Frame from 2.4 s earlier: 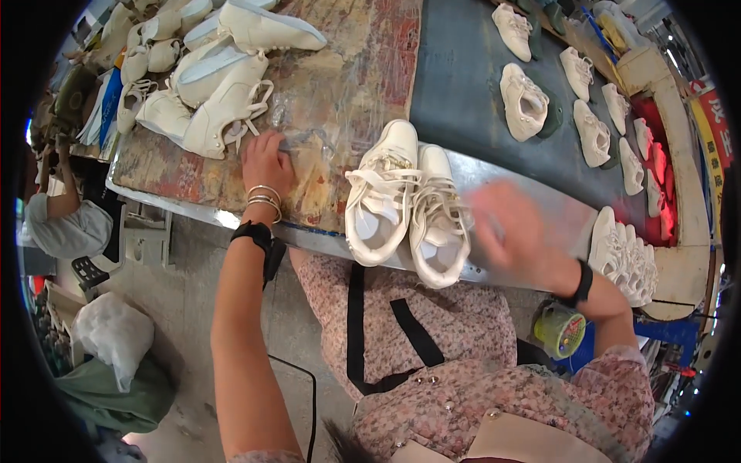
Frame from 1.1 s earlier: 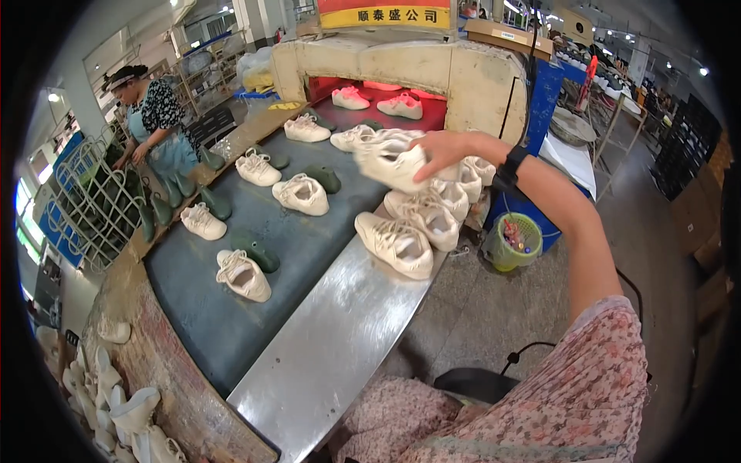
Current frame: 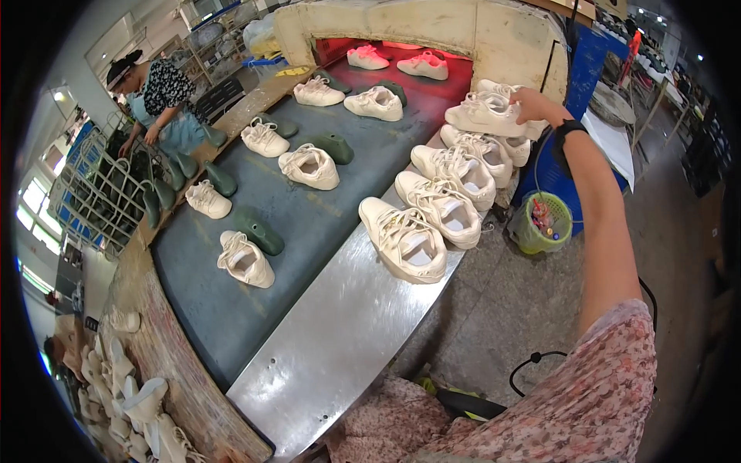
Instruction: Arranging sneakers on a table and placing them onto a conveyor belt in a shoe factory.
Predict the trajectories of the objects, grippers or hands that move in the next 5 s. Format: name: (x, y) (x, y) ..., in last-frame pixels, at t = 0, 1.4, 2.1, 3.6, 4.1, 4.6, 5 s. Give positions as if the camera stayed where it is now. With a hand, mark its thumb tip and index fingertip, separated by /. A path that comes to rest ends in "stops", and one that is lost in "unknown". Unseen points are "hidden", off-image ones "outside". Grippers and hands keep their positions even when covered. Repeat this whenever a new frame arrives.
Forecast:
pair of cream sneakers: (486, 111) (516, 126) hidden hidden hidden hidden (500, 110)
cream lace-up sneaker: (172, 446) (172, 446) (172, 446) (210, 434) (239, 438) (239, 438) (212, 433)
cream lace-up sneaker: (143, 389) (143, 389) (143, 389) (225, 431) (222, 424) stops
cream lace-up sneaker: (122, 321) (122, 321) (122, 321) (122, 321) (121, 315) (154, 339) (236, 392)
left hand: (228, 449)/(220, 443) (225, 452)/(223, 448) (223, 451)/(211, 445) (206, 454)/(211, 448) (225, 455)/(210, 446) (222, 454)/(208, 446) (203, 441)/(208, 437)
right hand: (522, 126)/(510, 104) (544, 100)/(537, 94) (175, 381)/(153, 369) (195, 387)/(201, 384) (139, 315)/(129, 292) (178, 334)/(166, 309) (280, 360)/(247, 336)

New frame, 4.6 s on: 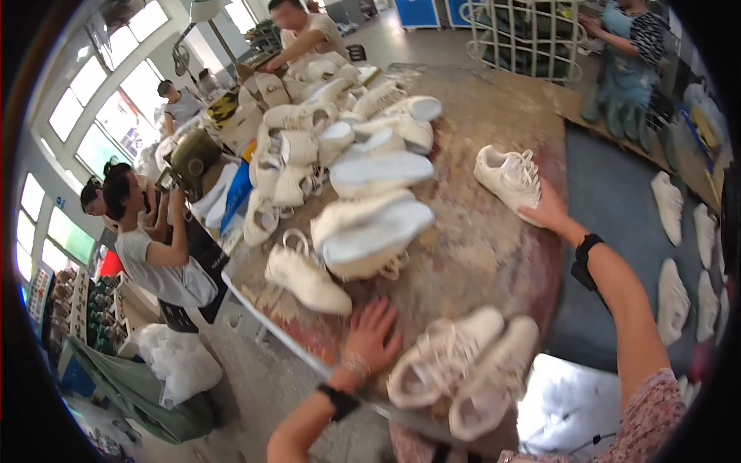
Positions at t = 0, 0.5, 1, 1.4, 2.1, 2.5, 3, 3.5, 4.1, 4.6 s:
cream lace-up sneaker: (443, 357) (435, 321) (496, 369) (538, 359) (540, 391) (527, 391) (540, 400) (543, 408) hidden hidden
cream lace-up sneaker: (494, 377) (494, 377) (494, 377) (575, 367) hidden hidden hidden hidden hidden hidden
cream lace-up sneaker: (509, 181) (610, 386) (575, 388) (618, 379) hidden hidden hidden hidden hidden hidden
bunch of cream sneakers: (324, 139) (324, 139) (324, 139) (324, 139) (324, 139) (324, 139) (324, 139) (324, 139) (324, 139) (301, 129)
left hand: (397, 335)/(394, 310) (406, 307)/(406, 301) (490, 372)/(473, 348) (501, 390)/(500, 372) (509, 395)/(504, 374) (496, 394)/(485, 367) (515, 408)/(514, 384) (297, 273)/(265, 258) (266, 175)/(241, 173) (276, 154)/(254, 159)
right hand: (524, 209)/(539, 177) (621, 409)/(631, 365) (594, 387)/(607, 364) (570, 420)/(581, 417) unknown

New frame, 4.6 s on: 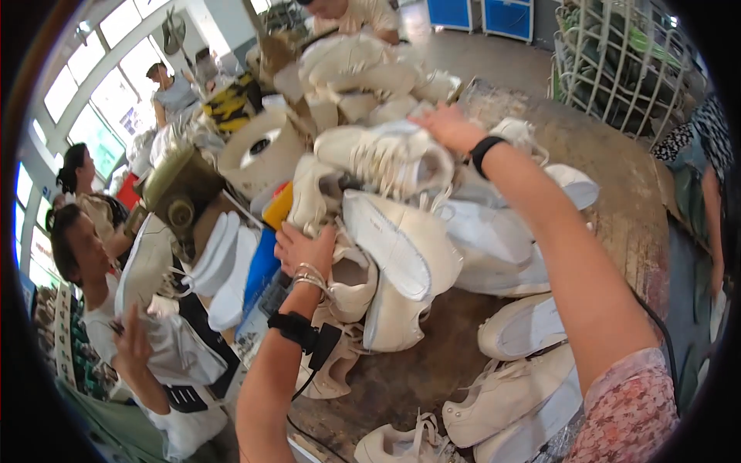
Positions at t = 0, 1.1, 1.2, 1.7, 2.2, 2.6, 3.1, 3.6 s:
bunch of cream sneakers: (405, 226) (586, 459) (588, 445) stops
cream lace-up sneaker: (328, 361) (328, 361) (328, 361) (371, 296) (613, 314) hidden outside outside
cream sneaker with pale blue sole: hidden (465, 341) (465, 341) (451, 315) (642, 187) (653, 417) (644, 403) (644, 403)
two cream sneakers with pale blue soles: hidden (616, 237) (616, 237) (548, 212) (570, 232) (591, 254) (591, 254) (549, 290)
cream sneaker with pale blue sole: hidden (408, 425) (408, 425) (408, 425) (408, 425) (408, 425) (408, 425) (440, 364)
left hand: (322, 231)/(281, 229) outside/(471, 461) (428, 413)/(410, 396) (394, 311)/(360, 290) (581, 401)/(541, 350) unknown
right hand: (428, 134)/(406, 124) (633, 394)/(615, 374) (651, 359)/(629, 338) (561, 247)/(558, 205) (666, 263)/(652, 243) unknown

